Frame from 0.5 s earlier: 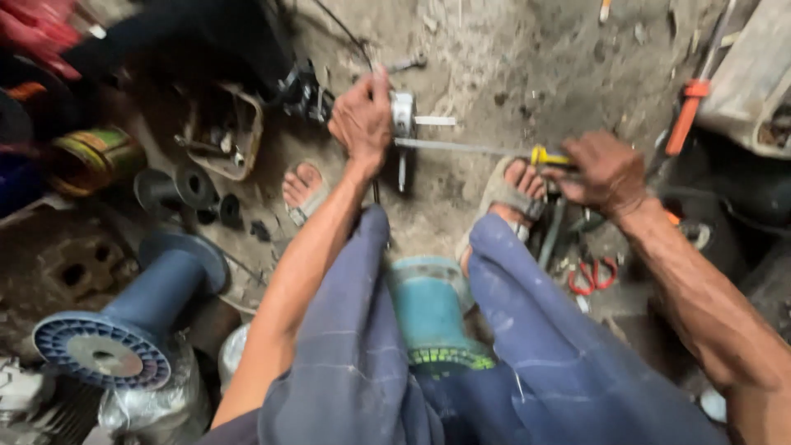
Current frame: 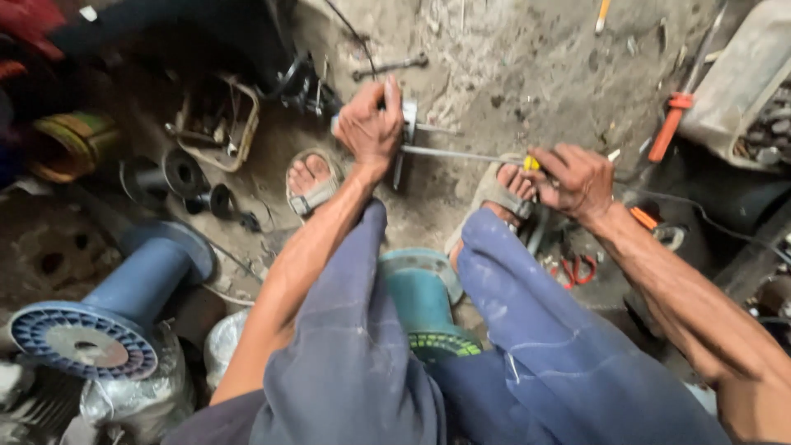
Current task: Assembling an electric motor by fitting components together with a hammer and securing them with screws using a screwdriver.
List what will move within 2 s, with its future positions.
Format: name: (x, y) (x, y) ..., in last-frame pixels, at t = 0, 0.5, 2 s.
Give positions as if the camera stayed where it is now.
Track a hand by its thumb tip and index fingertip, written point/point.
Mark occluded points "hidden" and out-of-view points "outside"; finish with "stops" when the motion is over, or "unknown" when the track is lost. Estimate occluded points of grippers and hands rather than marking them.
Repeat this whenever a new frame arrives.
small silver electric motor: (398, 121) (399, 124) (413, 139)
yellow-handled screwdriver: (494, 158) (491, 171) (532, 129)
left hand: (389, 83)/(389, 106) (389, 83)/(395, 105) (332, 75)/(352, 60)
right hand: (527, 174)/(530, 158) (527, 179)/(520, 177) (414, 185)/(441, 117)

